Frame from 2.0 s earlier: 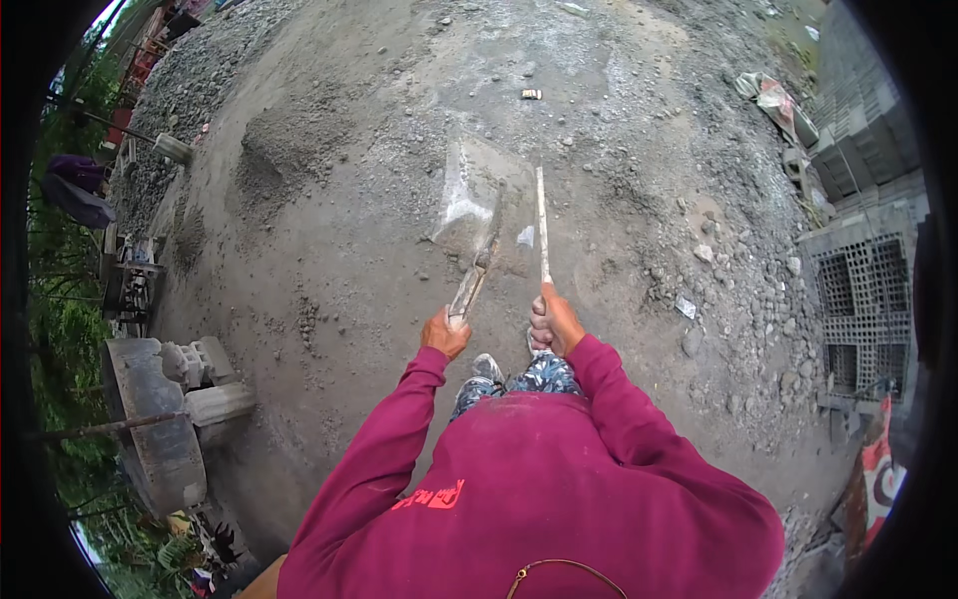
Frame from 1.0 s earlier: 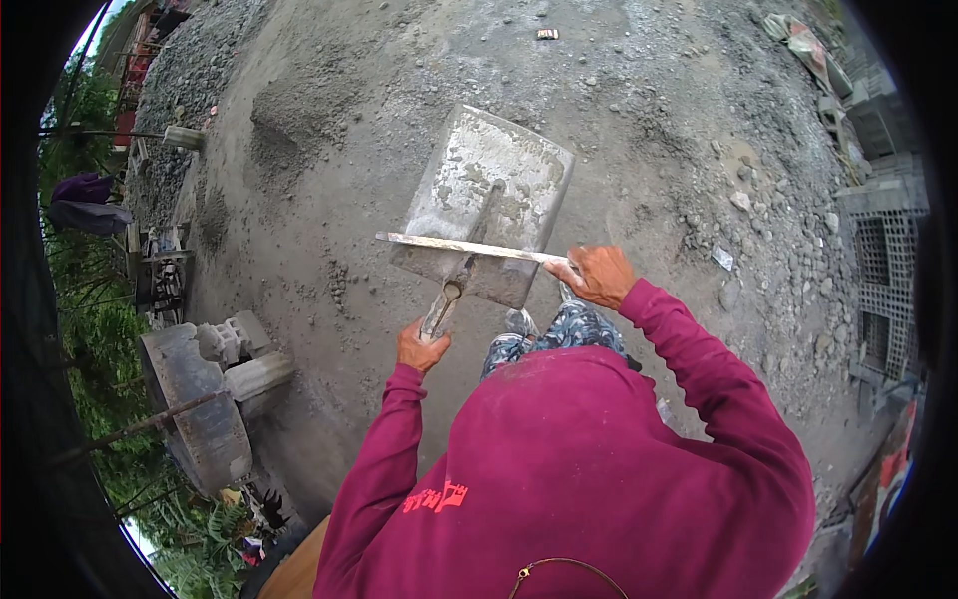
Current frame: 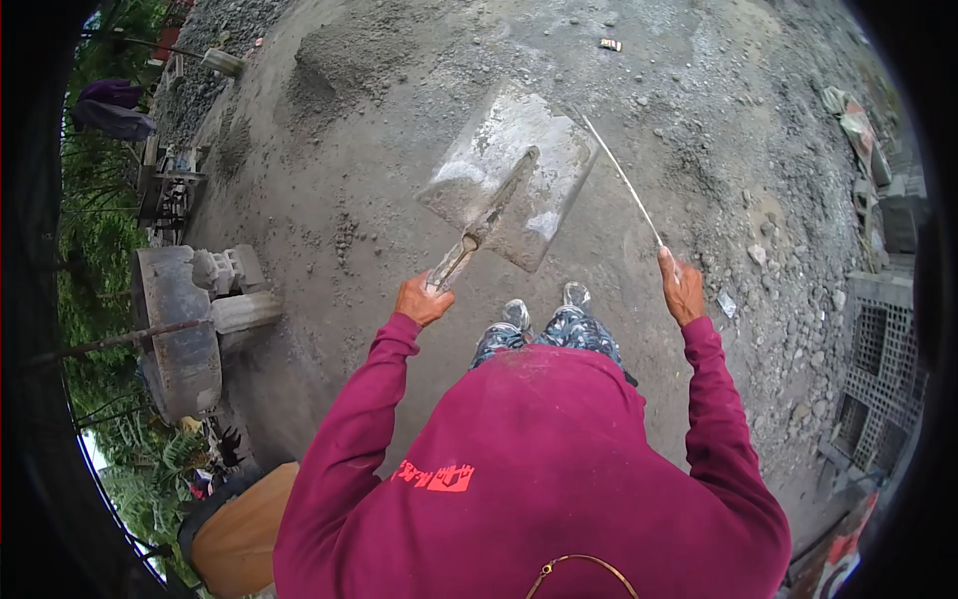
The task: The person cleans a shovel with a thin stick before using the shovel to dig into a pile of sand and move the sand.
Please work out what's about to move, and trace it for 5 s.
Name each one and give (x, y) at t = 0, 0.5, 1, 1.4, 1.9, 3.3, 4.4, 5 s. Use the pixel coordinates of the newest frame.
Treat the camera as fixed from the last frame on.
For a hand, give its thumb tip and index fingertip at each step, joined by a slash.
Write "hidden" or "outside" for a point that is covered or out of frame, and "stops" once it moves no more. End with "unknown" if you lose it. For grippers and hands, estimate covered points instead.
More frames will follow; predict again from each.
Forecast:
square metal shovel with wooden handle: (476, 232) (470, 250) (471, 244) (475, 243) (487, 254) (476, 240) (492, 287) (492, 262)
thin pale stick: (629, 187) (664, 188) (619, 219) (625, 215) (697, 185) (588, 216) (613, 156) (628, 180)
left hand: (447, 294)/(438, 285) (447, 303)/(437, 291) (449, 294)/(439, 284) (449, 295)/(440, 284) (451, 304)/(441, 290) (459, 300)/(447, 292) (453, 322)/(444, 308) (464, 315)/(454, 304)
right hand: (661, 255)/(668, 277) (694, 253)/(701, 274) (686, 278)/(706, 294) (688, 270)/(705, 288) (716, 254)/(718, 281) (637, 297)/(638, 312) (673, 228)/(685, 248) (660, 256)/(657, 273)

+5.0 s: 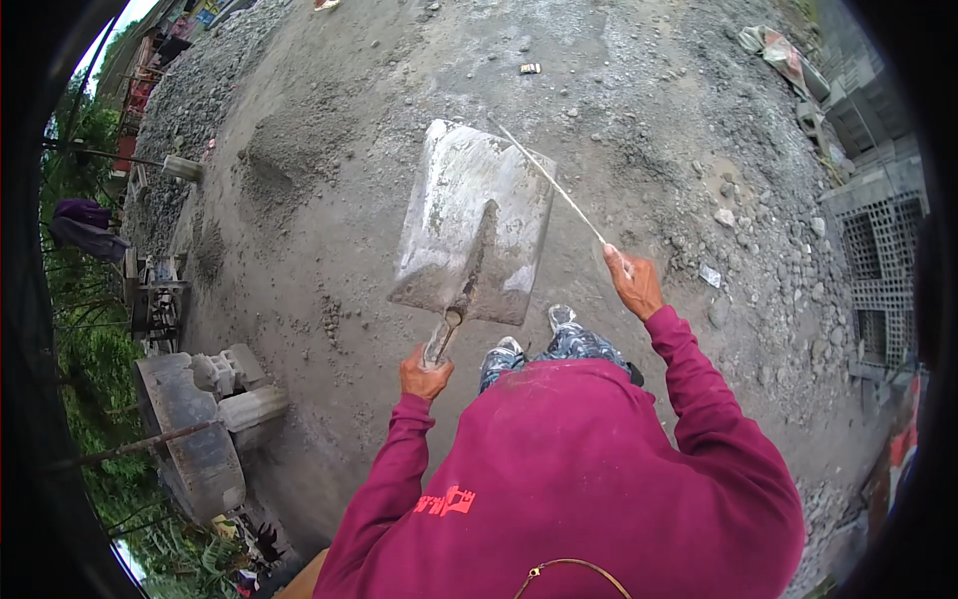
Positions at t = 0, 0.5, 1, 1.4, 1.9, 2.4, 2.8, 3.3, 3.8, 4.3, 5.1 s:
square metal shovel with wooden handle: (460, 304) (453, 299) (456, 296) (461, 290) (455, 285) (452, 254) (402, 264) (458, 268) (447, 228) (443, 214) (444, 215)
thin pale stick: (560, 190) (552, 215) (567, 236) (556, 243) (599, 197) (512, 237) (629, 252) (540, 290) (497, 262) (495, 272) (492, 246)
left hand: (447, 360)/(435, 352) (448, 357)/(438, 352) (453, 354)/(442, 349) (450, 350)/(439, 346) (456, 348)/(446, 347) (470, 325)/(462, 329) (412, 319)/(427, 327) (460, 316)/(461, 322) (463, 285)/(457, 291) (460, 271)/(454, 277) (458, 278)/(450, 282)
right hand: (609, 251)/(616, 268) (612, 268)/(619, 283) (628, 295)/(636, 306) (619, 294)/(635, 306) (630, 265)/(634, 296) (564, 284)/(579, 296) (637, 292)/(625, 315) (600, 342)/(590, 321) (546, 320)/(539, 308) (533, 323)/(527, 311) (527, 294)/(520, 282)

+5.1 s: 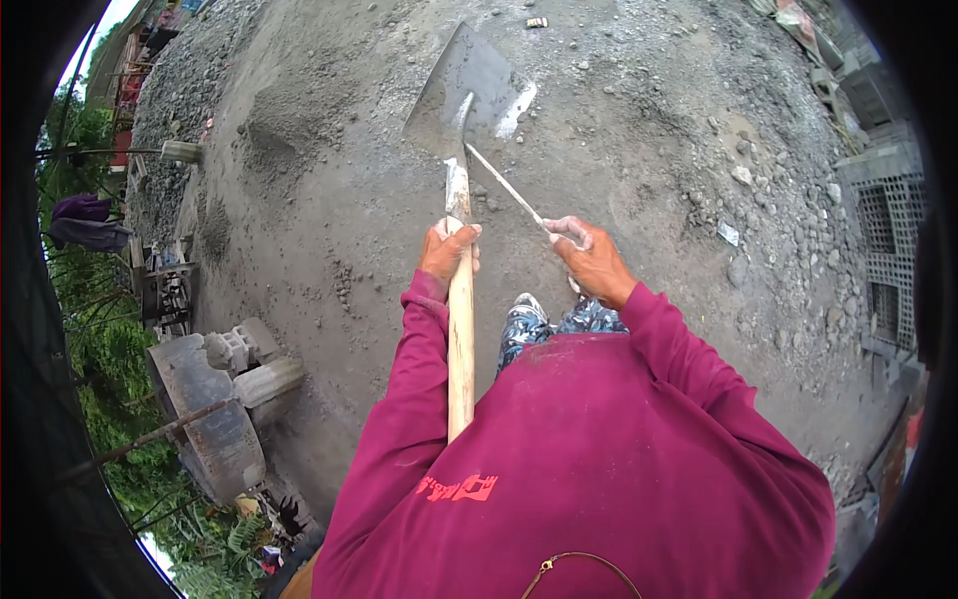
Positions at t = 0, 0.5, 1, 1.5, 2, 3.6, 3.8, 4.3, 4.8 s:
square metal shovel with wooden handle: (457, 162) (439, 159) (455, 152) (447, 150) (448, 149) (465, 170) (474, 170) (471, 180) (482, 179)
thin pale stick: (512, 192) (493, 207) (495, 175) (480, 203) (481, 209) (542, 188) (541, 211) (530, 215) (554, 218)
left hand: (475, 228)/(466, 234) (468, 223)/(459, 227) (481, 215)/(472, 219) (476, 218)/(470, 221) (477, 216)/(470, 218) (464, 226)/(481, 226) (471, 233)/(485, 235) (491, 241)/(487, 247) (493, 253)/(477, 243)
right hand: (552, 242)/(543, 230) (531, 259)/(524, 252) (517, 219)/(513, 213) (501, 244)/(498, 235) (497, 251)/(495, 246) (594, 244)/(584, 234) (604, 273)/(594, 264) (570, 262)/(568, 250) (613, 267)/(601, 255)

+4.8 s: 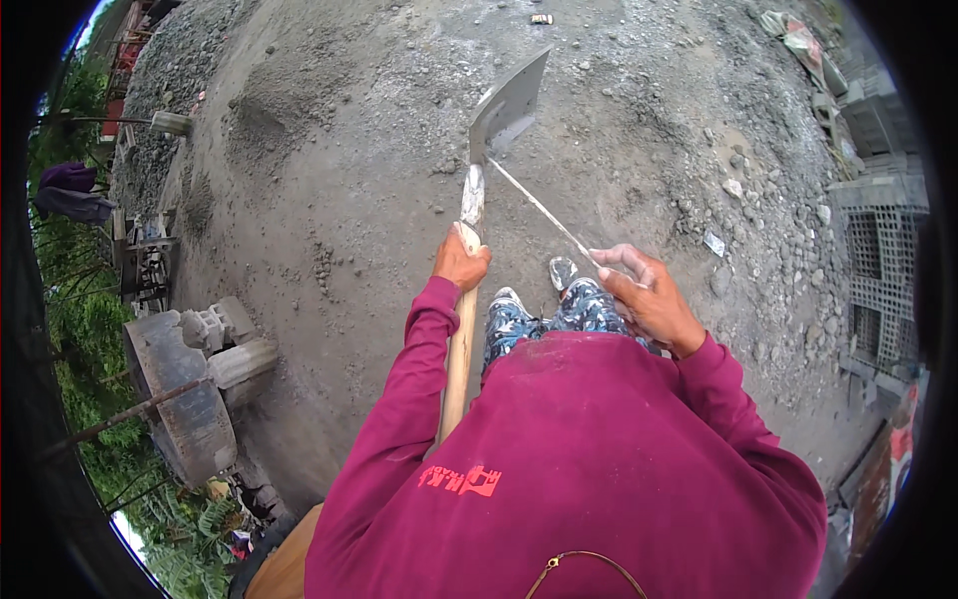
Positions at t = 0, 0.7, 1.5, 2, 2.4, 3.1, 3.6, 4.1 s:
square metal shovel with wooden handle: (474, 171) (479, 183) (501, 183) (509, 178) (502, 175) (494, 177) (499, 183) (510, 187)
thin pale stick: (546, 214) (558, 219) (564, 220) (534, 195) (502, 190) (482, 192) (509, 177) (546, 155)
left hand: (480, 246)/(465, 235) (494, 247)/(482, 246) (509, 252)/(499, 252) (518, 238)/(512, 245) (510, 229)/(507, 238) (502, 225)/(503, 232) (509, 240)/(504, 245) (506, 246)/(500, 249)
right hand: (602, 267)/(591, 254) (606, 288)/(597, 278) (612, 285)/(603, 272) (561, 246)/(559, 238) (531, 248)/(528, 237) (514, 232)/(511, 227) (537, 212)/(536, 204) (542, 204)/(544, 200)

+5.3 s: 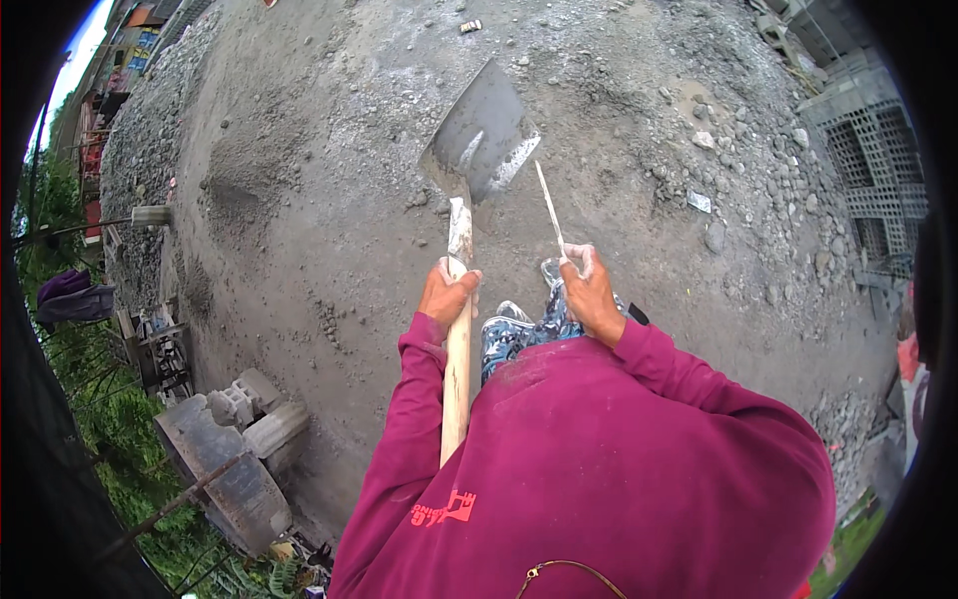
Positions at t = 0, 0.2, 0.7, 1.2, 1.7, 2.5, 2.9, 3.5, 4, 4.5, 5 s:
square metal shovel with wooden handle: (460, 204) (461, 202) (455, 221) (393, 235) (376, 278) (459, 347) (470, 392) (446, 393) (366, 410) (337, 413) (295, 373)
thin pale stick: (551, 210) (530, 194) (543, 178) (589, 137) (374, 256) (565, 456) (560, 532) (602, 588) hidden hidden hidden
left hand: (481, 276)/(469, 273) (480, 273)/(468, 271) (471, 288)/(461, 287) (406, 304)/(386, 289) (386, 340)/(366, 323) (430, 391)/(426, 382) (441, 418)/(437, 412) (429, 420)/(424, 415) (372, 439)/(372, 436) (349, 425)/(350, 425) (303, 364)/(305, 366)
right hand: (560, 262)/(561, 254) (546, 241)/(550, 232) (550, 229)/(557, 220) (485, 265)/(463, 211) (375, 363)/(389, 361) (538, 497)/(535, 496) (525, 556)/(512, 556) (598, 589)/(592, 583) (570, 510)/(568, 510) (517, 414)/(525, 416) (297, 235)/(308, 237)

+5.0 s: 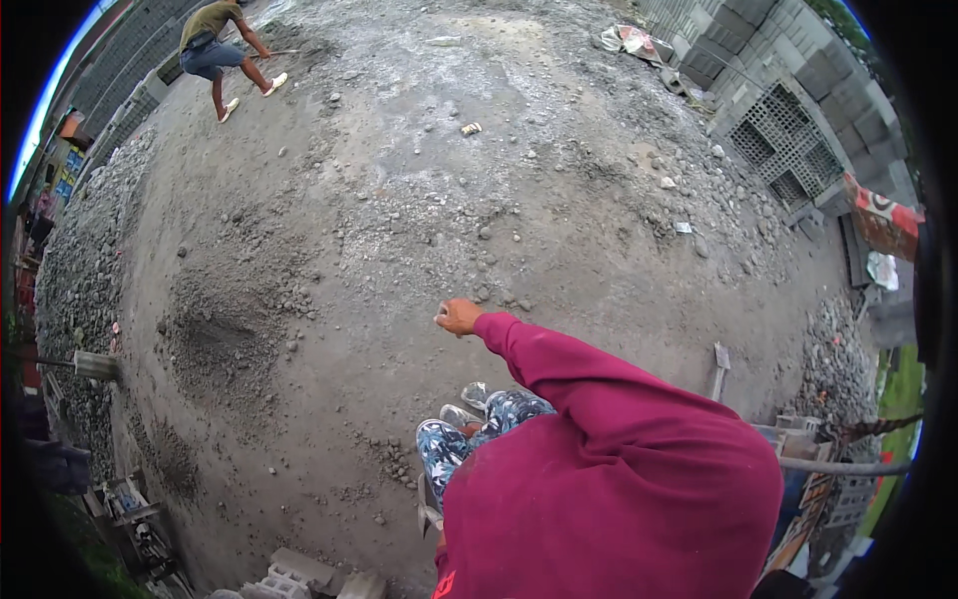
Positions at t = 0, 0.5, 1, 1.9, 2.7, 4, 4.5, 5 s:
square metal shovel with wooden handle: (431, 517) (353, 441) (297, 331) (269, 157) (267, 194) (288, 274) (356, 176) (467, 82)
left hand: (443, 500)/(438, 504) (373, 453)/(370, 464) (310, 354)/(319, 365) (259, 209)/(269, 213) (257, 242)/(264, 249) (290, 300)/(287, 309) (334, 217)/(328, 225) (442, 104)/(436, 115)
right hand: (441, 320)/(450, 324) (461, 300)/(474, 305) (457, 270)/(463, 276) (441, 246)/(446, 255) (422, 252)/(427, 262) (432, 254)/(436, 263) (485, 282)/(485, 292) (563, 200)/(559, 210)

